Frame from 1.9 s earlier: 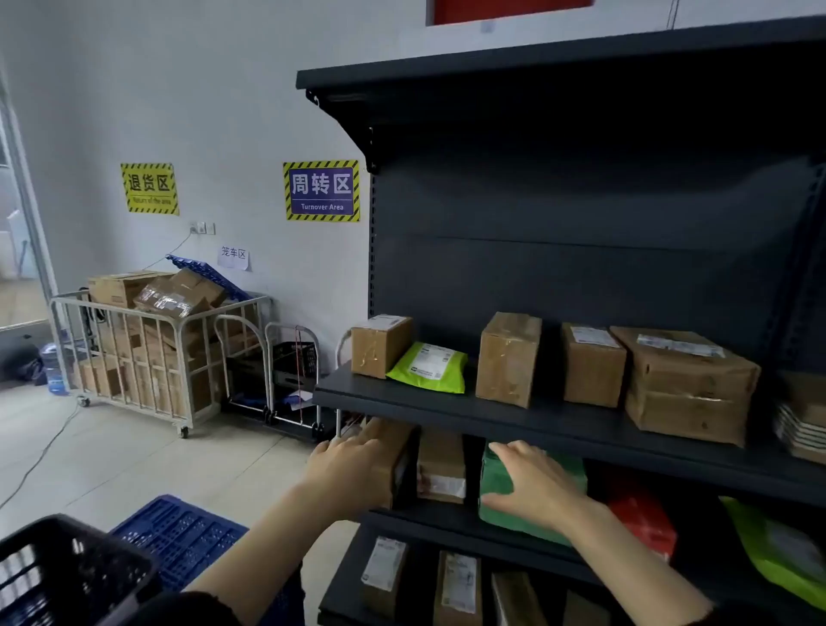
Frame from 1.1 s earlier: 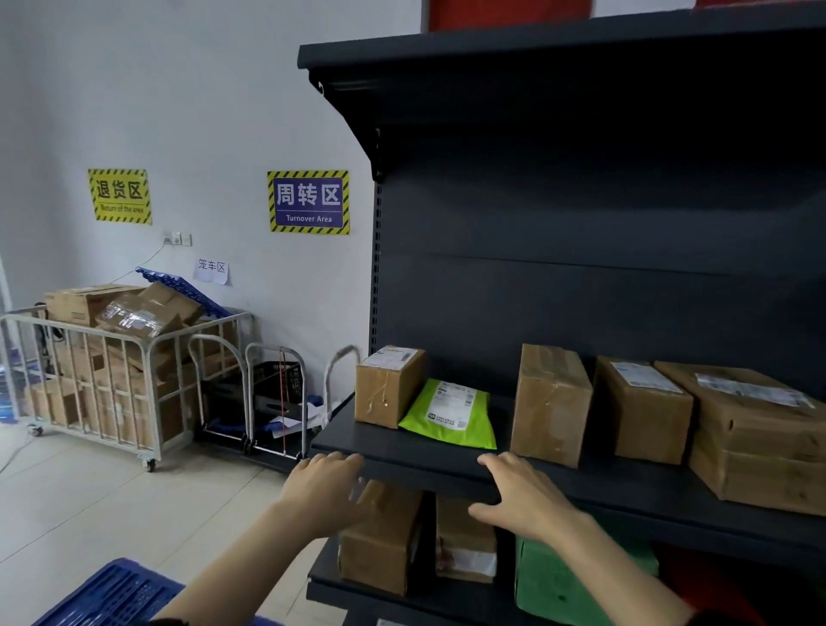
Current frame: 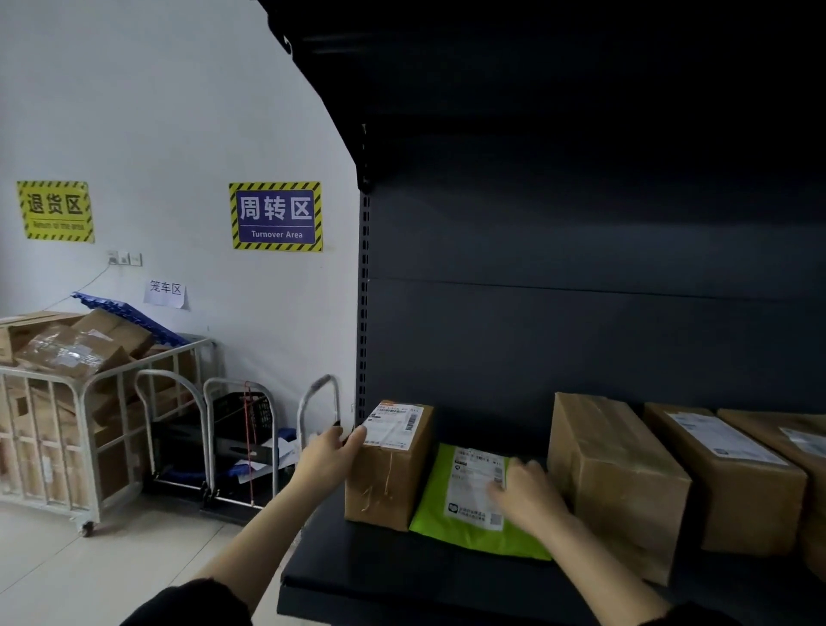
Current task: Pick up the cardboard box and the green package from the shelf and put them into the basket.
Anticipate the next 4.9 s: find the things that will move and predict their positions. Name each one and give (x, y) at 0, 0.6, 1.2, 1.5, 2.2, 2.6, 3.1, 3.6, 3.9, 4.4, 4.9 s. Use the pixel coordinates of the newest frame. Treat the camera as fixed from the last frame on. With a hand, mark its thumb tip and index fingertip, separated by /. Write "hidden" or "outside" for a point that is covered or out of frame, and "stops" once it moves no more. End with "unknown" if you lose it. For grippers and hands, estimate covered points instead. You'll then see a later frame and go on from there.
small cardboard box with white label: (390, 463) (388, 459) (390, 444) (392, 442) (386, 447) stops
green mailer bag with white label: (478, 499) (466, 503) (474, 472) (476, 474) (462, 488) (472, 487) stops
wide cardboard box with red-bordered sticker: (617, 481) (617, 481) (617, 481) (617, 481) (617, 481) (617, 481) (617, 481) (617, 484) (635, 490) (621, 498) (605, 465)
left hand: (365, 424)/(352, 436) (371, 442)/(379, 435) (378, 492)/(365, 439) (374, 493)/(366, 440) (362, 458)/(367, 431) (408, 483)/(406, 435) (499, 488)/(488, 424) (616, 495)/(597, 427) (668, 497)/(634, 459) (604, 444)/(586, 481) (632, 505)/(577, 462)
right hand: (488, 477)/(503, 476) (500, 498)/(502, 501) (508, 463)/(502, 460) (508, 465)/(504, 458) (500, 481)/(506, 465) (476, 493)/(494, 447) (573, 474)/(596, 424) (683, 511)/(690, 480) (694, 505)/(677, 490) (667, 487)/(638, 447) (696, 493)/(677, 466)

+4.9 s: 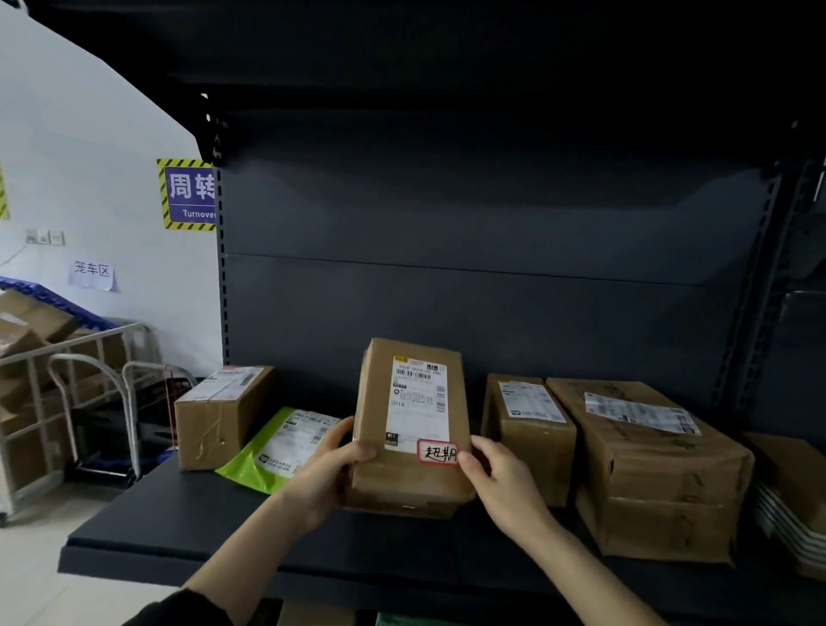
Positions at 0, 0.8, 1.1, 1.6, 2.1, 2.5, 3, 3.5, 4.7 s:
wide cardboard box with red-bordered sticker: (409, 427) (417, 422) (410, 422) (411, 427) (397, 428) (392, 419) (445, 360) (616, 394) (625, 458)
narrow cardboard box with white label: (530, 435) (521, 435) (516, 443) (523, 431) (503, 456) (516, 461) stops
left hand: (380, 457)/(375, 425) (385, 448)/(386, 414) (380, 450)/(384, 416) (382, 464)/(384, 420) (363, 460)/(359, 417) (351, 443)/(360, 409) (395, 386)/(412, 357) (528, 429)/(528, 397) (564, 483)/(546, 454)
right hand: (459, 447)/(462, 426) (493, 416)/(553, 401) (495, 437)/(553, 411) (500, 482)/(564, 435) (478, 453)/(542, 419) (504, 456)/(553, 413) (642, 469)/(688, 442) (717, 429)/(725, 441) (738, 451)/(724, 449)

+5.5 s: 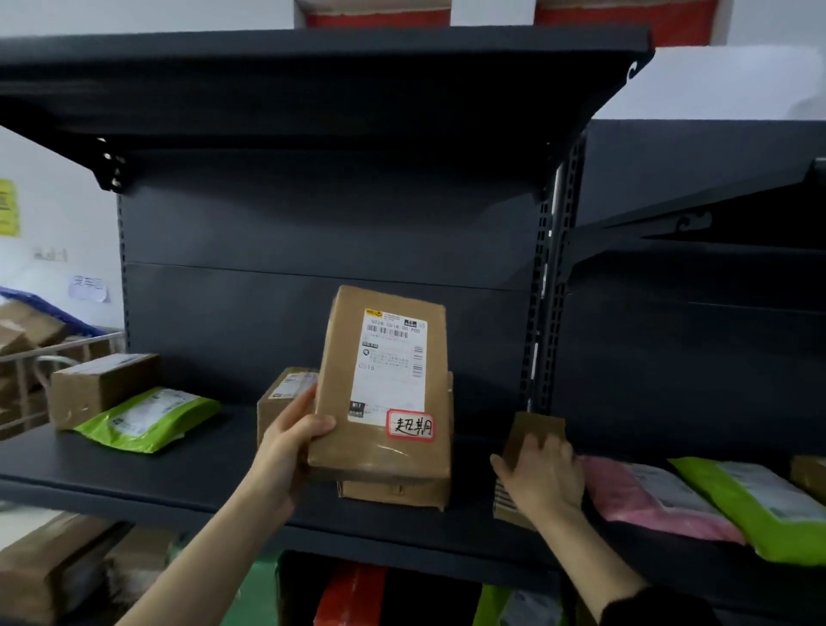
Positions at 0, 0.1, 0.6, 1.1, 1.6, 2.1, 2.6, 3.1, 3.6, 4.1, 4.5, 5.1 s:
wide cardboard box with red-bordered sticker: (383, 387) (405, 392) (468, 427) (475, 437) (468, 445) (479, 442) (504, 435) (483, 424) (252, 478) hidden hidden hidden
slim box with striped tape and blue-bordered sticker: (530, 465) (530, 463) (556, 480) (574, 478) (560, 495) (580, 442) (602, 437) (564, 418) (396, 432) outside hidden hidden
left hand: (336, 429)/(338, 379) (368, 435)/(357, 387) (445, 469)/(422, 421) (450, 481)/(433, 429) (449, 497)/(425, 439) (449, 483)/(438, 433) (475, 473)/(462, 430) (457, 477)/(431, 422) (176, 614)/(199, 494) unknown
right hand: (494, 450)/(529, 442) (498, 454)/(530, 447) (567, 486)/(578, 457) (639, 482)/(625, 485) (563, 478)/(601, 457) (629, 471)/(619, 472) (664, 472)/(646, 473) (625, 460)/(606, 459) (448, 496)/(425, 473) outside unknown

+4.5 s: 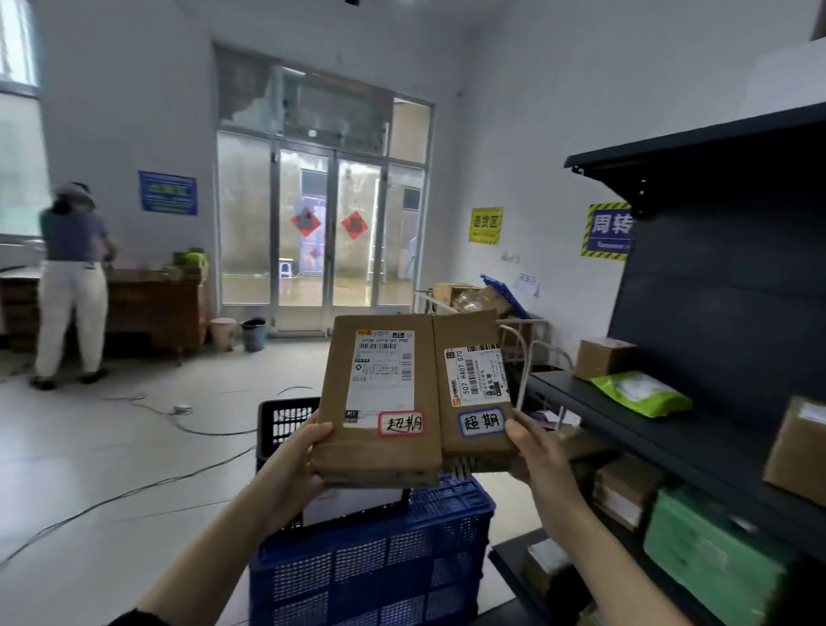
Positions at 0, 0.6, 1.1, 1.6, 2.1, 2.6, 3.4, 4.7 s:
wide cardboard box with red-bordered sticker: (378, 400) (323, 360) (336, 343) (320, 362) (311, 401) (305, 451) (284, 471) (305, 435)
slim box with striped tape and blue-bordered sticker: (474, 390) (392, 349) (383, 335) (360, 349) (347, 390) (339, 444) (318, 476) (322, 439)
left hand: (336, 430)/(355, 409) (297, 380)/(306, 371) (318, 360)/(317, 352) (303, 380)/(305, 372) (294, 418)/(296, 408) (291, 462)/(295, 453) (279, 473)/(267, 470) (312, 416)/(299, 408)
right hand: (502, 423)/(495, 410) (413, 368)/(408, 361) (397, 351)/(393, 348) (372, 362)/(370, 359) (357, 400)/(356, 399) (348, 448)/(347, 446) (326, 473)/(327, 481) (337, 412)/(344, 407)

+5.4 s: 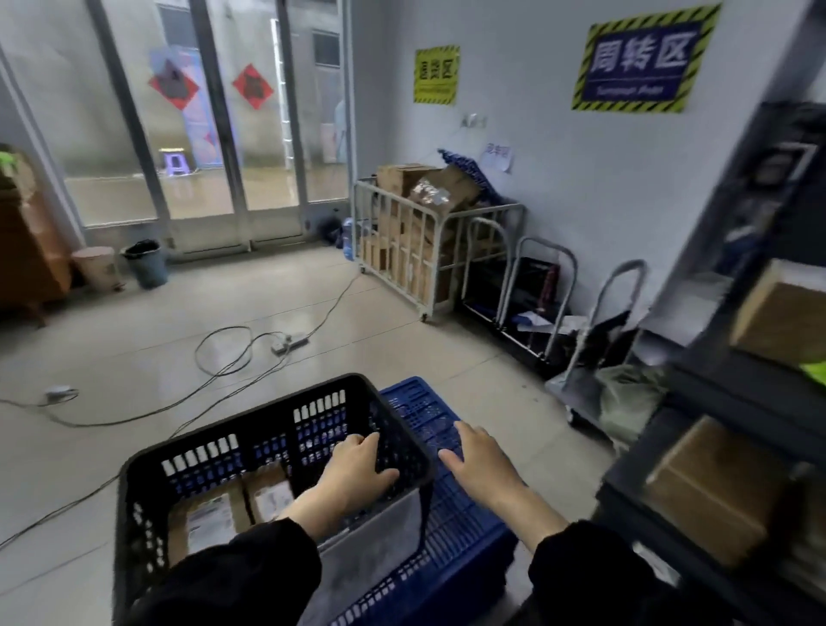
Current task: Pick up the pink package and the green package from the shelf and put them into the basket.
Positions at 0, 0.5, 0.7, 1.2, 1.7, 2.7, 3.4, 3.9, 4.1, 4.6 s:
left hand: (397, 466)/(374, 430) outside/(721, 539) outside unknown
right hand: (440, 444)/(454, 417) outside outside unknown

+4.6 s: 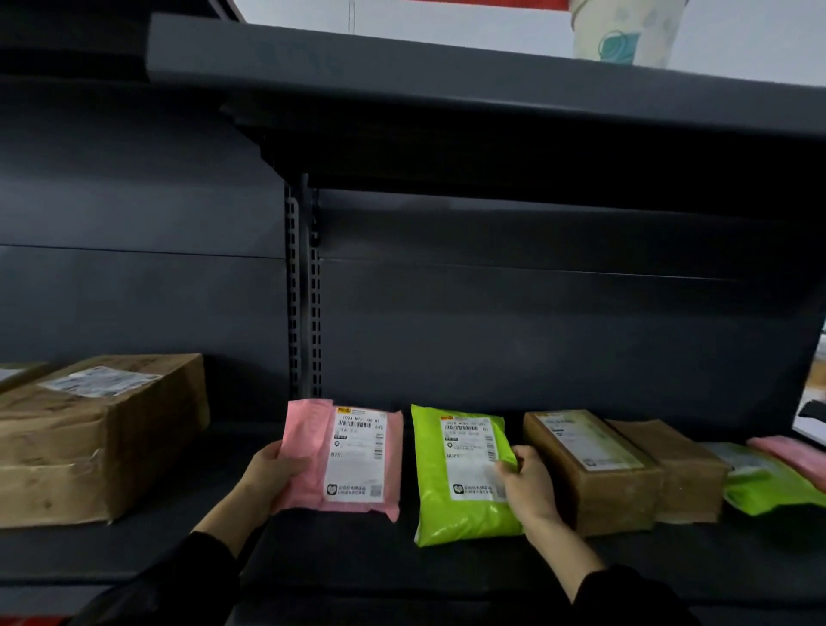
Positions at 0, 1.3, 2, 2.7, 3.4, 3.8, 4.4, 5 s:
pink mailer bag with white label: (343, 458) (316, 468) stops
cardboard box with yellowish taped label: (591, 470) (584, 471) (580, 451) (556, 456) (544, 462) stops
small taped box with red-bordered sticker: (675, 469) (667, 468) (659, 455) (682, 438) (688, 412) (690, 422) (678, 457) (677, 469)
left hand: (308, 470)/(308, 457) (596, 445)/(564, 431) (613, 467)/(592, 445) (577, 450)/(547, 462) (739, 423)/(731, 421) (738, 433)/(659, 404) (728, 457)/(663, 447) (731, 466)/(661, 455)
right hand: (498, 465)/(503, 451) (700, 455)/(704, 430) (660, 460)/(679, 433) (741, 444)/(710, 435) (761, 440)/(711, 441) (779, 462)/(757, 455) (782, 502)/(753, 479) (771, 461)/(764, 457)

